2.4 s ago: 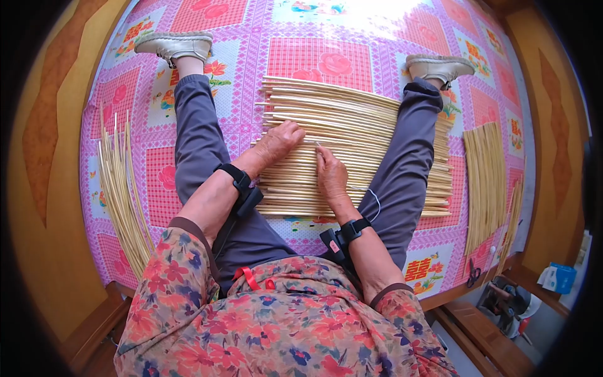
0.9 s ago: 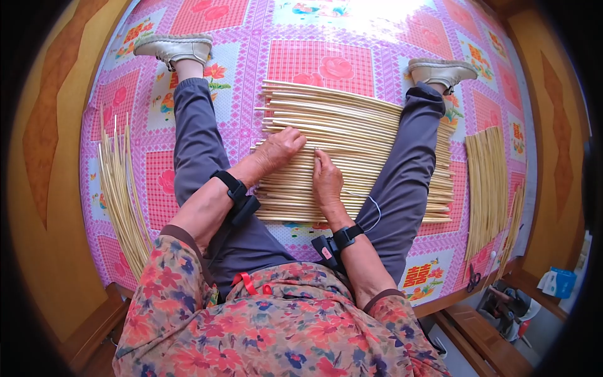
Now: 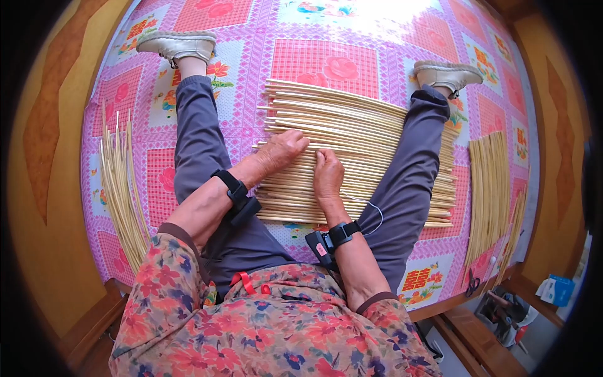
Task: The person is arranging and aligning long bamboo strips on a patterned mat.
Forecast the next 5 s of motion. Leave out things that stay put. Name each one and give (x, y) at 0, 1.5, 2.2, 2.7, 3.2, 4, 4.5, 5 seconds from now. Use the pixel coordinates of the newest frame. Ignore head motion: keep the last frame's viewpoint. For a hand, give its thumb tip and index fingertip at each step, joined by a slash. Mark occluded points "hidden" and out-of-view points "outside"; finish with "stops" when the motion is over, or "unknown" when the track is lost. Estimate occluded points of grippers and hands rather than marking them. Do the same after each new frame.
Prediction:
white thread with needle: (369, 204) (372, 212) (343, 192) (322, 177) (327, 184) (323, 184) (322, 173) (356, 114)
right hand: (318, 148)/(318, 150) (322, 136)/(313, 148) (321, 136)/(320, 141) (324, 133)/(332, 134) (317, 128)/(321, 131) (315, 134)/(320, 137) (381, 57)/(378, 62) (389, 88)/(390, 87)

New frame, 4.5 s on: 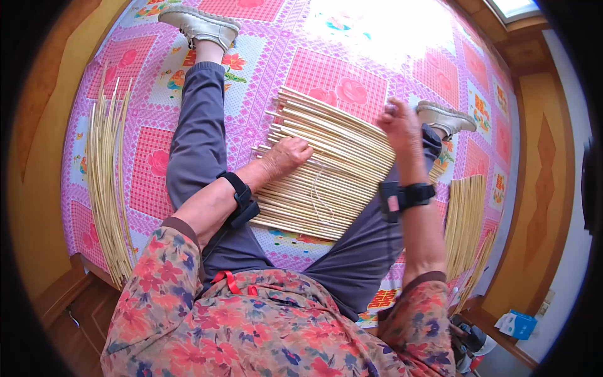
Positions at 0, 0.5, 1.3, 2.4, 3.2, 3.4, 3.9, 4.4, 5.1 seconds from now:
white thread with needle: (318, 188) (362, 140) (373, 141) (373, 137) (349, 175) (349, 172) (351, 170) stops
right hand: (398, 95)/(394, 98) (397, 124)/(398, 123) (340, 130)/(344, 132) (344, 127)/(345, 129) (323, 206)/(323, 204) (338, 189)/(336, 184) (334, 181)/(330, 181) (327, 176)/(326, 177) (326, 167)/(323, 168)

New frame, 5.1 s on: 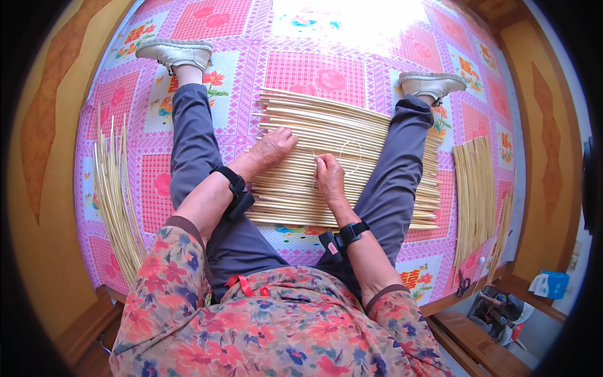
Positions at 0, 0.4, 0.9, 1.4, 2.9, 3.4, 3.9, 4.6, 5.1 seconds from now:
white thread with needle: (347, 153) (347, 154) (346, 157) hidden (347, 157) (346, 155) (345, 153) (317, 154) (312, 152)

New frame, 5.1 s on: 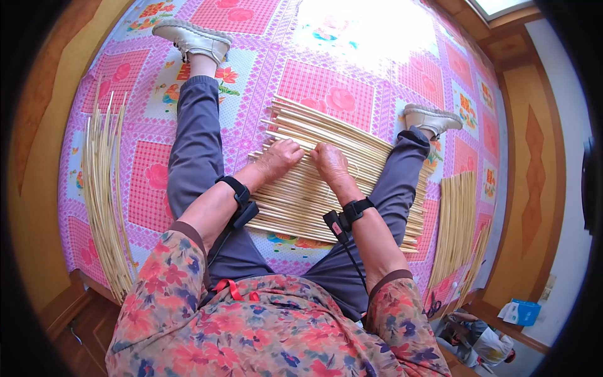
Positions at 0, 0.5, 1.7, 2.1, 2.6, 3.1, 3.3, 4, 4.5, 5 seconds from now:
white thread with needle: (314, 168) (325, 176) (355, 146) (359, 145) (362, 146) (360, 146) (363, 145) (363, 169) (353, 219) (334, 205)
left hand: (296, 157)/(296, 154) (294, 166)/(299, 159) (295, 162)/(298, 157) (295, 162)/(298, 156) (295, 163)/(301, 153) (297, 168)/(303, 155) (295, 172)/(302, 156) (304, 193)/(309, 167) (280, 153)/(285, 150) (282, 156)/(291, 146)
right hand: (313, 149)/(318, 151) (342, 105)/(337, 113) (318, 155)/(319, 151) (325, 145)/(329, 145) (326, 125)/(329, 128) (326, 121)/(330, 122) (331, 128)/(335, 125) (398, 175)/(389, 166) (373, 258)/(365, 251) (367, 228)/(364, 223)

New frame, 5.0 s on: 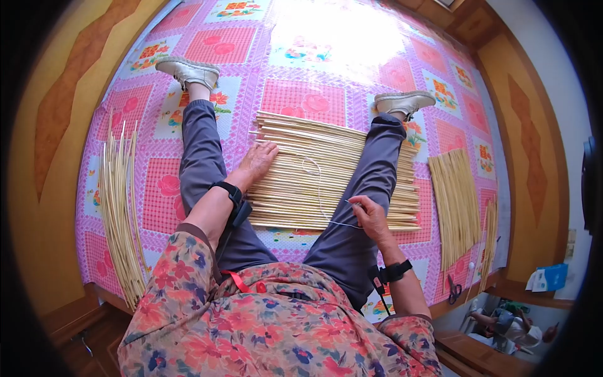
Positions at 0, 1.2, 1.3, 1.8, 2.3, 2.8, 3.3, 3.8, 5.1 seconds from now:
white thread with needle: (318, 187) (323, 186) (321, 186) (315, 177) (319, 178) (317, 165) (312, 162) (310, 160) (317, 167)
left hand: (270, 155)/(277, 146) (294, 205)/(304, 183) (292, 207)/(303, 185) (292, 208)/(303, 186) (282, 166)/(284, 164) (278, 149)/(278, 148) (278, 151)/(277, 149) (279, 151)/(278, 148) (276, 154)/(282, 147)
right hand: (353, 203)/(350, 199) (336, 209)/(331, 198) (338, 214)/(332, 203) (322, 212)/(316, 203) (338, 199)/(330, 192) (315, 186)/(313, 189) (308, 176)/(310, 176) (306, 162)/(305, 165) (300, 165)/(300, 163)

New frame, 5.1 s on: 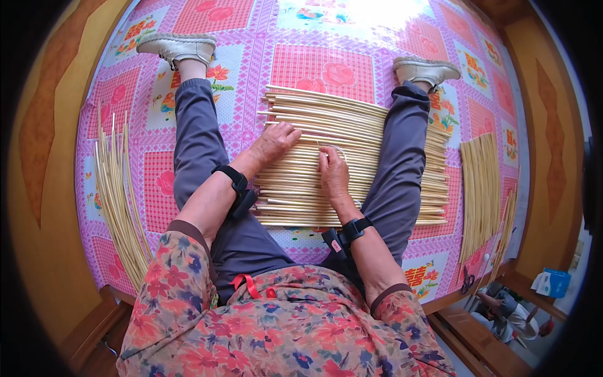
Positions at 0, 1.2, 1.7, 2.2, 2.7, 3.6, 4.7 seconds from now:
right hand: (320, 151)/(320, 149) (318, 151)/(318, 147) (318, 151)/(318, 148) (317, 147)/(317, 145) (317, 143)/(317, 144) (316, 146)/(314, 148) (321, 126)/(318, 139)

